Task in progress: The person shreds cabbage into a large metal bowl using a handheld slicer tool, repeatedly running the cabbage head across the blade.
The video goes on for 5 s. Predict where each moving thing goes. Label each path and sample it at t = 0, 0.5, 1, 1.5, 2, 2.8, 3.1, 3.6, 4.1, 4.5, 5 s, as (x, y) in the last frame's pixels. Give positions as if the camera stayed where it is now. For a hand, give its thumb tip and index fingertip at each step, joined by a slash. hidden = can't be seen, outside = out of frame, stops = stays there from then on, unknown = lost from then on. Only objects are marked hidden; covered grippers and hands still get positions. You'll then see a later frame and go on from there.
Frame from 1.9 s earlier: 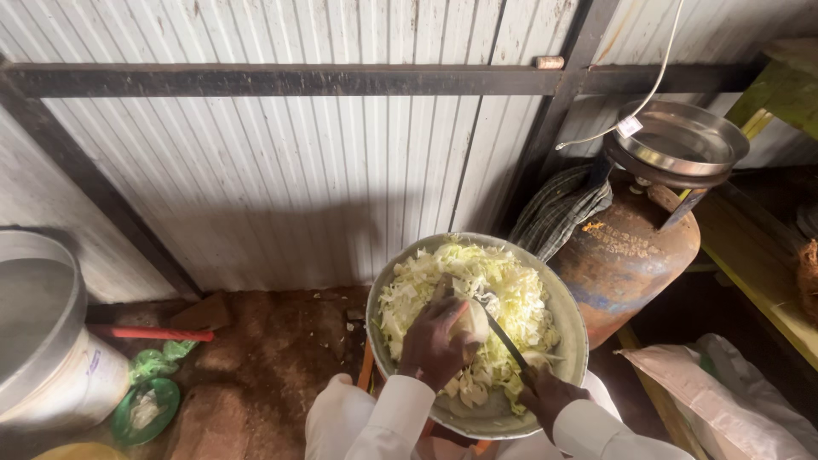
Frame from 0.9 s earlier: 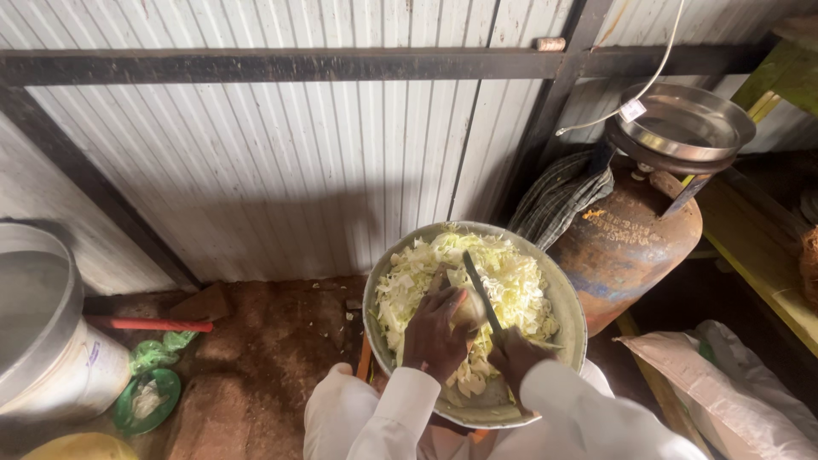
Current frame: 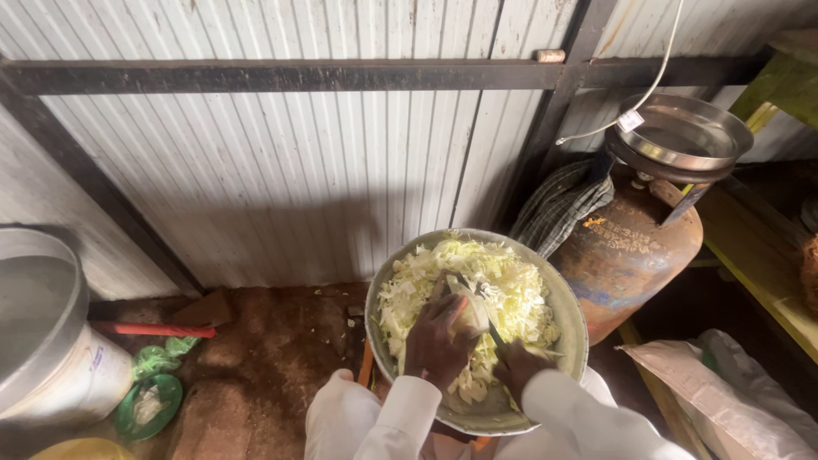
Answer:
dark-bladed kitchen knife: (493, 332) (493, 326) (523, 338) (498, 334) (487, 330) (489, 330) (494, 321) (492, 329) (504, 327) (515, 329) (492, 335)
right hand: (496, 366)/(504, 360) (494, 348)/(504, 345) (523, 370)/(531, 365) (499, 372)/(517, 365) (483, 352)/(498, 340) (489, 359)/(501, 349) (501, 351)/(507, 348) (495, 361)/(503, 355) (510, 350)/(511, 363) (518, 361)/(523, 354) (497, 367)/(498, 361)

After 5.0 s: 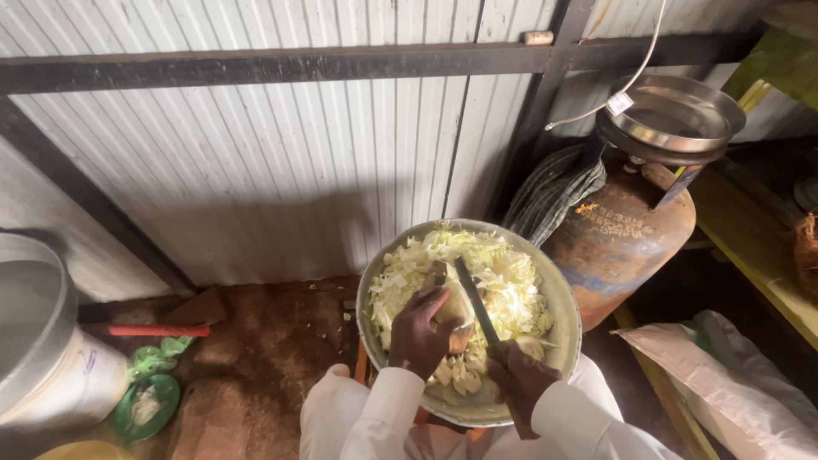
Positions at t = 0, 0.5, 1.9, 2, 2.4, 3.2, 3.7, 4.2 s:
dark-bladed kitchen knife: (488, 330) (485, 321) (483, 326) (482, 321) (477, 318) (480, 319) (520, 318) (518, 331)
right hand: (493, 362)/(494, 356) (484, 357)/(499, 351) (485, 355)/(494, 350) (482, 349)/(489, 344) (508, 357)/(488, 344) (480, 341)/(493, 332) (517, 340)/(519, 341) (517, 361)/(512, 355)

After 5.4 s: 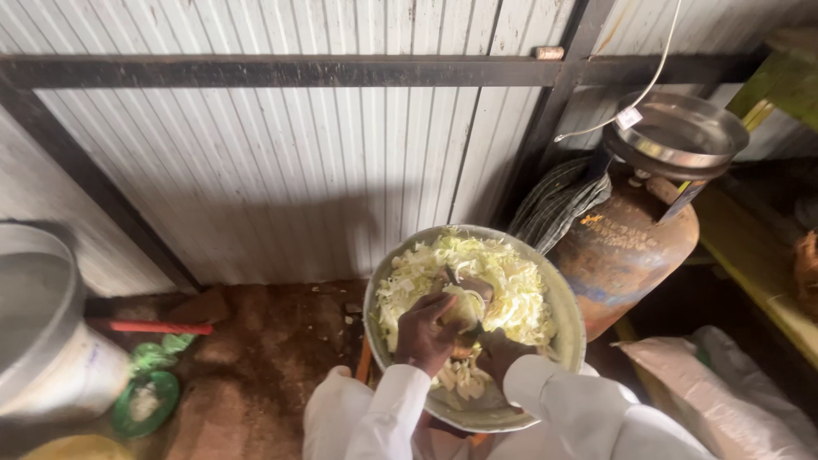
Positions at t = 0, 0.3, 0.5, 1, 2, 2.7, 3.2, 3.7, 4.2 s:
dark-bladed kitchen knife: (478, 328) (483, 330) (507, 354) (495, 340) (482, 335) (481, 334) (471, 315) (488, 336) (489, 313)
right hand: (483, 357)/(483, 349) (489, 367)/(498, 360) (504, 385)/(511, 376) (498, 377)/(499, 369) (488, 373)/(486, 362) (486, 374)/(492, 366) (470, 345)/(474, 338) (489, 368)/(496, 358) (485, 344)/(489, 346)

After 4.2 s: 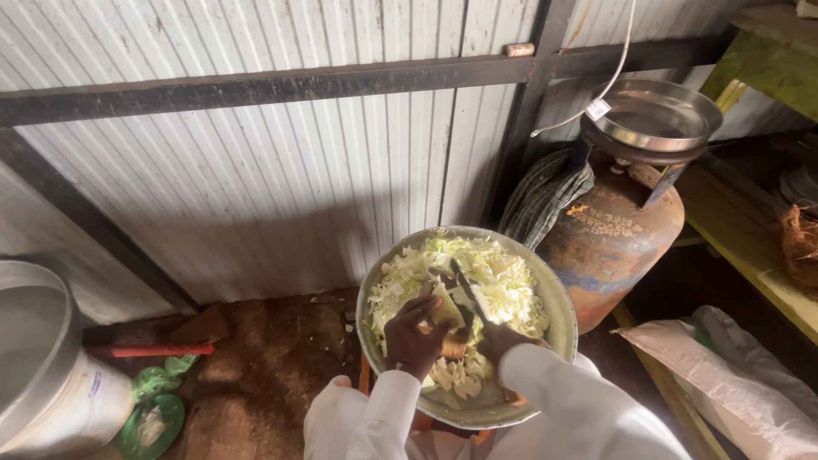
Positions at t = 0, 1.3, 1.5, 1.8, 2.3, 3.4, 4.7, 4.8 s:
dark-bladed kitchen knife: (481, 314) (490, 341) (480, 328) (490, 343) (498, 327) (474, 340) (500, 367) (499, 354)
right hand: (478, 345)/(484, 347) (488, 369)/(497, 366) (479, 354)/(487, 357) (492, 376)/(494, 368) (506, 361)/(506, 352) (475, 376)/(482, 372) (513, 403)/(521, 395) (510, 399)/(519, 391)

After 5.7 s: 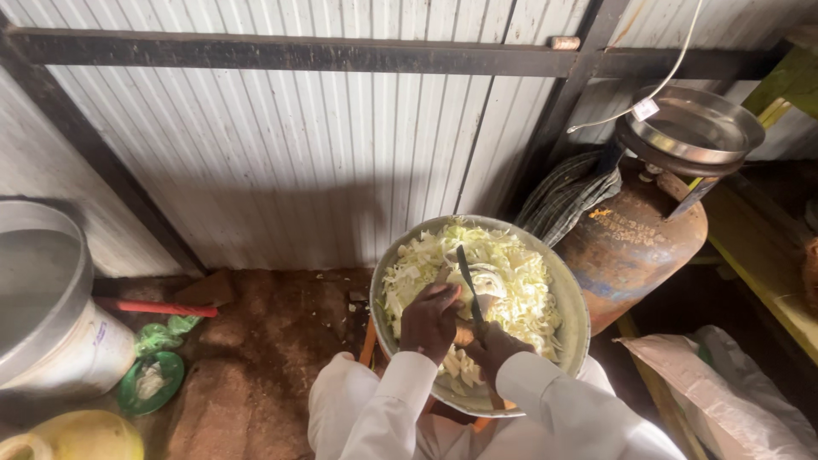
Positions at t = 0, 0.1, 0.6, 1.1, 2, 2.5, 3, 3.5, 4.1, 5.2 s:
dark-bladed kitchen knife: (476, 310) (478, 330) (513, 358) (490, 335) (486, 338) (483, 326) (506, 329) (492, 323) (482, 306) (512, 336)
left hand: (449, 303)/(458, 288) (452, 302)/(457, 287) (457, 305)/(458, 289) (456, 304)/(457, 288) (468, 309)/(457, 287) (464, 309)/(455, 286) (465, 312)/(457, 289) (462, 309)/(455, 288) (462, 309)/(459, 289) (453, 302)/(454, 290)
right hand: (469, 349)/(485, 349) (473, 365)/(492, 357) (523, 395)/(536, 388) (487, 370)/(496, 368) (486, 372)/(503, 365) (484, 359)/(497, 354) (508, 365)/(515, 361) (493, 360)/(503, 361) (480, 336)/(487, 333) (511, 377)/(520, 369)

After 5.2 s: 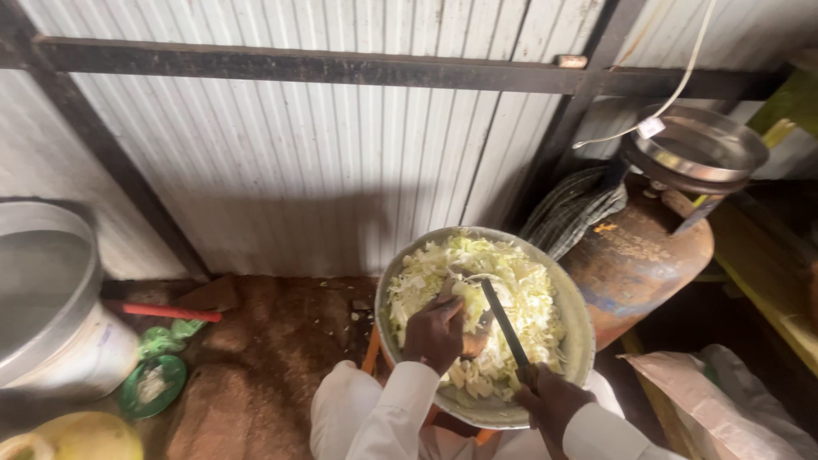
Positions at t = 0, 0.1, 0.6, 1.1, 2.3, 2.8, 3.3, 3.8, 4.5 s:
dark-bladed kitchen knife: (515, 346) (502, 337) (488, 334) (487, 335) (486, 339) (512, 370) (499, 340) (492, 332) (483, 322)
right hand: (514, 387)/(523, 379) (505, 375)/(511, 364) (487, 369)/(494, 365) (484, 367)/(504, 366) (493, 377)/(502, 369) (519, 409)/(532, 403) (502, 378)/(510, 371) (490, 370)/(502, 369) (482, 360)/(501, 349)

